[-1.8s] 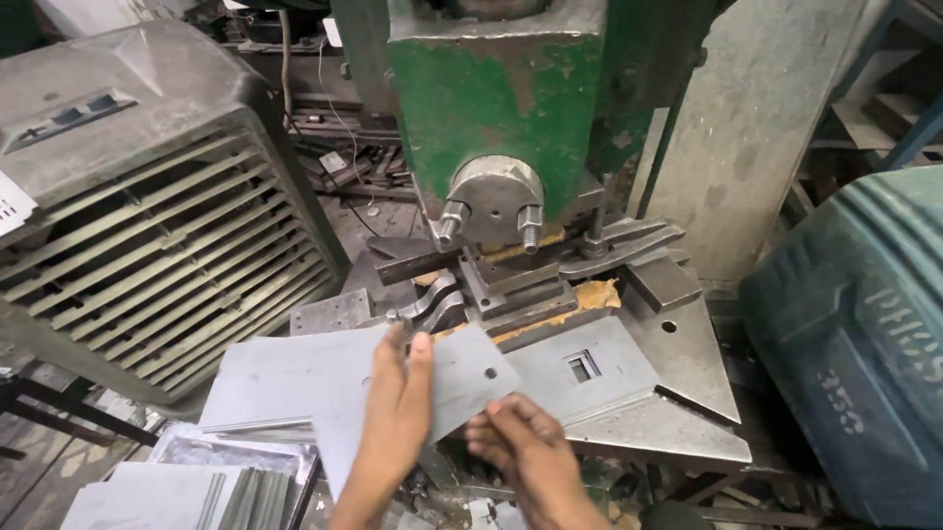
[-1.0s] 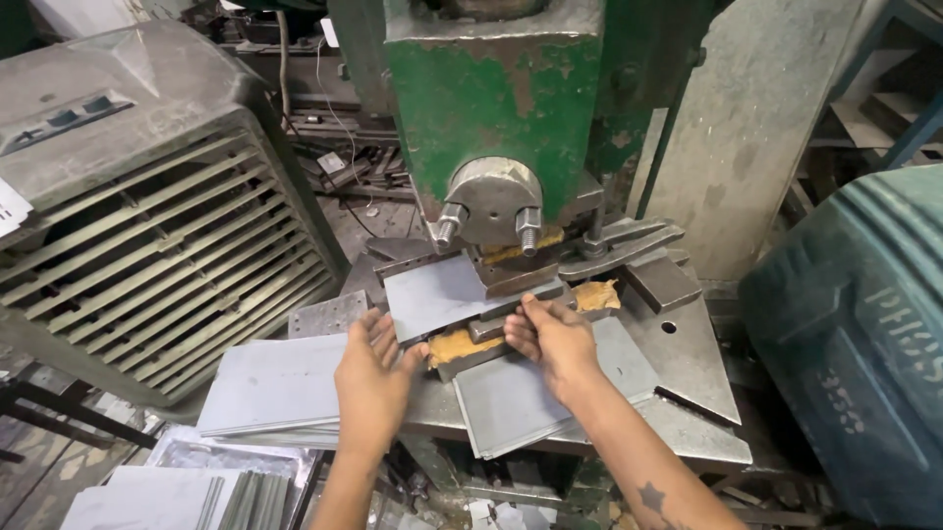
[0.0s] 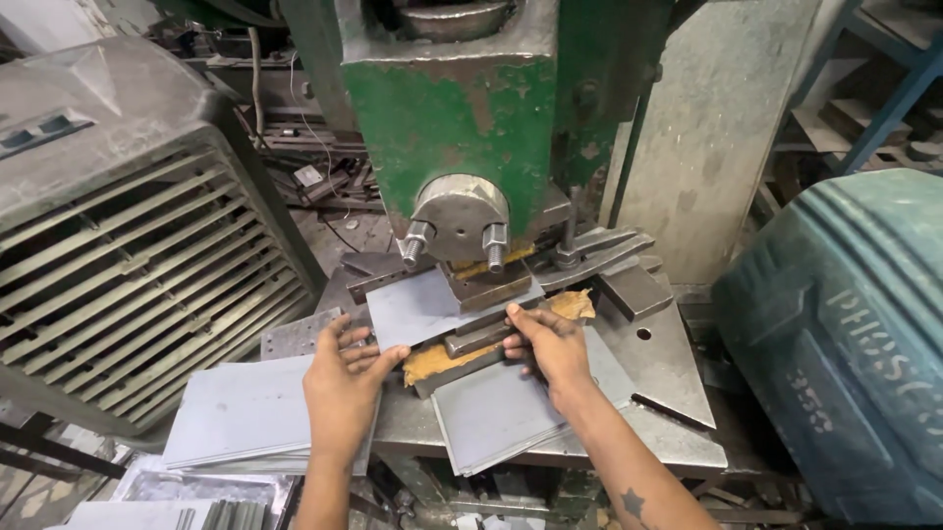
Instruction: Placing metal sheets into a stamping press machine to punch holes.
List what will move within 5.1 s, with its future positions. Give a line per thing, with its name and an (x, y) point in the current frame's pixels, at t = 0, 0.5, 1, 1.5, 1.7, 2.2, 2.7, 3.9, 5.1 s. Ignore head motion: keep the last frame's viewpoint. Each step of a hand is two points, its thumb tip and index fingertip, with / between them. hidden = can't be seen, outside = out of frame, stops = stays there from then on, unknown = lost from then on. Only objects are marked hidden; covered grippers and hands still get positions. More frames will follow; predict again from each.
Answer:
grey metal sheet: (452, 302) (453, 303) (452, 303) (454, 301) (469, 319) (540, 382) (529, 388) (520, 392) (529, 386)
left hand: (401, 348)/(348, 318) (401, 348)/(348, 318) (403, 346)/(342, 312) (403, 350)/(339, 309) (388, 337)/(353, 313) (381, 333)/(367, 320) (381, 332)/(366, 322) (474, 425)/(445, 383) (506, 422)/(492, 408)
right hand: (513, 308)/(512, 326) (512, 307)/(510, 327) (514, 306)/(514, 328) (517, 305)/(516, 323) (504, 309)/(497, 311) (557, 394)/(554, 414) (611, 370)/(632, 345) (615, 372)/(612, 354) (655, 360)/(620, 349)

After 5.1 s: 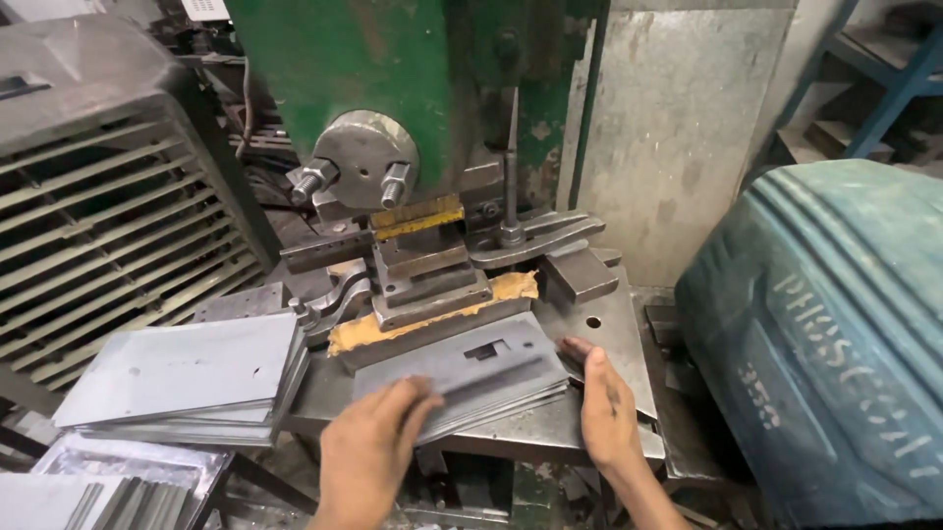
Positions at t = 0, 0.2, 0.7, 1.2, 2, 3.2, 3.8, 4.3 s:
grey metal sheet: (464, 371) (443, 335) (485, 443) (492, 449) (472, 446) (479, 443) (461, 371) (456, 377)
left hand: (432, 404)/(418, 388) (402, 381)/(386, 372) (425, 486)/(425, 488) (436, 491)/(442, 496) (437, 492)/(423, 497) (415, 495)/(411, 493) (427, 411)/(402, 371) (373, 383)/(354, 382)
right hand: (598, 351)/(568, 343) (596, 353)/(568, 344) (588, 350)/(564, 348) (583, 350)/(563, 351) (582, 350)/(561, 352) (586, 354)/(562, 352) (574, 355)/(569, 338) (550, 355)/(546, 336)

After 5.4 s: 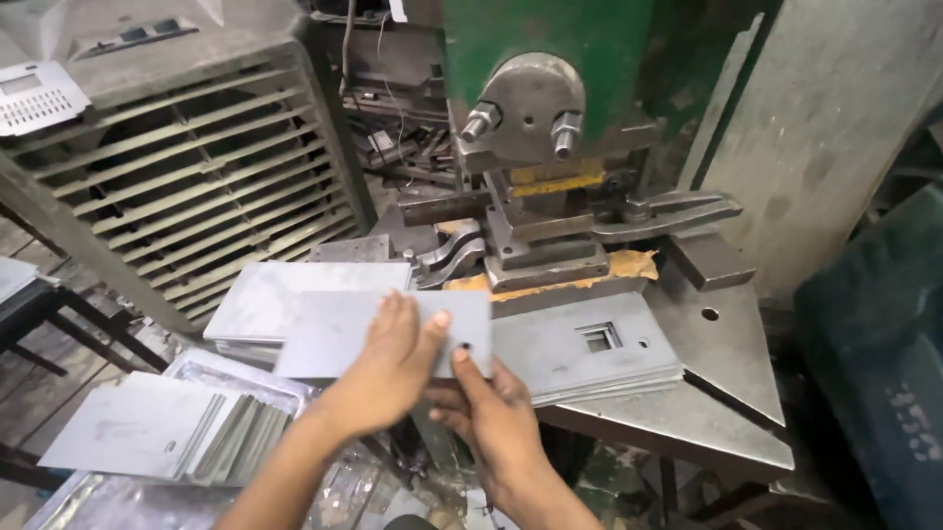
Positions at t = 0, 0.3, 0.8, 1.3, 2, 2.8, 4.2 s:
grey metal sheet: (383, 334) (465, 302) (489, 249) (507, 240) (507, 242) (504, 242) (567, 354)
left hand: (437, 323)/(396, 295) (408, 303)/(355, 265) (450, 278)/(425, 244) (459, 274)/(418, 235) (446, 276)/(401, 225) (443, 275)/(398, 223) (356, 220)/(379, 225)
right hand: (461, 356)/(442, 351) (539, 316)/(528, 315) (570, 264)/(563, 269) (569, 252)/(564, 268) (577, 256)/(574, 276) (572, 257)/(566, 277) (604, 365)/(597, 395)

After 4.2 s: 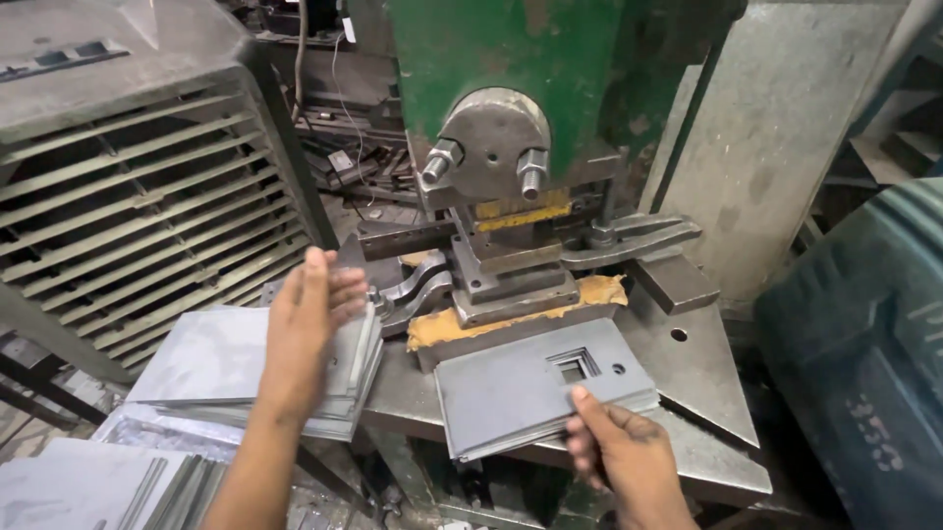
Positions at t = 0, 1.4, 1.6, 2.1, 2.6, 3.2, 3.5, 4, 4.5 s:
grey metal sheet: (243, 353) (468, 272) (470, 274) (477, 273) (478, 272) (478, 269) (474, 266) (474, 270) (547, 390)
left hand: (314, 256)/(341, 257) (401, 317)/(346, 283) (401, 319)/(346, 280) (410, 317)/(355, 281) (410, 318)/(357, 282) (410, 312)/(366, 282) (406, 311)/(367, 281) (392, 295)/(386, 307) (365, 283)/(373, 301)
right hand: (584, 394)/(578, 426) (530, 285)/(529, 297) (532, 286)/(528, 302) (540, 288)/(538, 304) (539, 288)/(538, 305) (540, 285)/(538, 302) (536, 286)/(534, 303) (535, 276)/(530, 285) (625, 408)/(619, 422)

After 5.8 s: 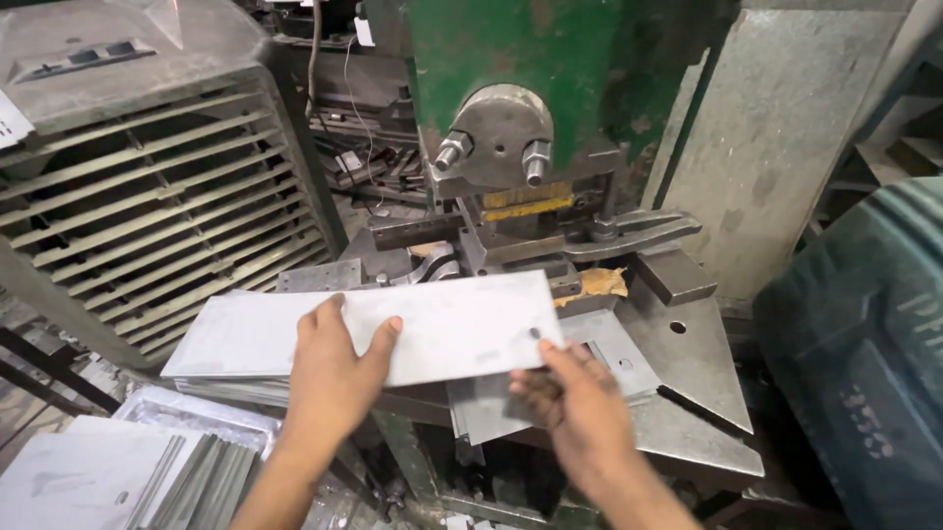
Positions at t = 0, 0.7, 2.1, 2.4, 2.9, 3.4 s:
grey metal sheet: (445, 328) (468, 264) (482, 257) (481, 258) (480, 257) (496, 280)
left hand: (396, 323)/(336, 294) (434, 329)/(370, 271) (422, 298)/(378, 262) (422, 297)/(379, 259) (422, 296)/(363, 254) (401, 277)/(365, 254)
right hand: (543, 347)/(531, 344) (531, 276)/(534, 286) (550, 272)/(549, 293) (548, 272)/(549, 293) (547, 273)/(548, 294) (556, 273)/(548, 282)

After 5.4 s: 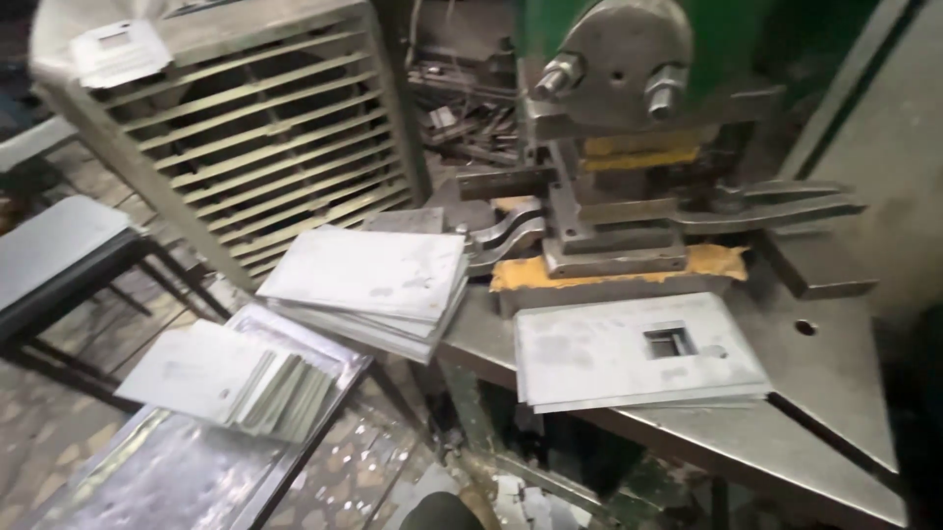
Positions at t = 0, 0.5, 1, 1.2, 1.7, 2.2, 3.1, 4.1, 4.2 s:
grey metal sheet: (365, 271) (365, 271) (365, 271) (365, 271) (421, 294) (530, 272) (558, 213) (567, 210) (567, 209)

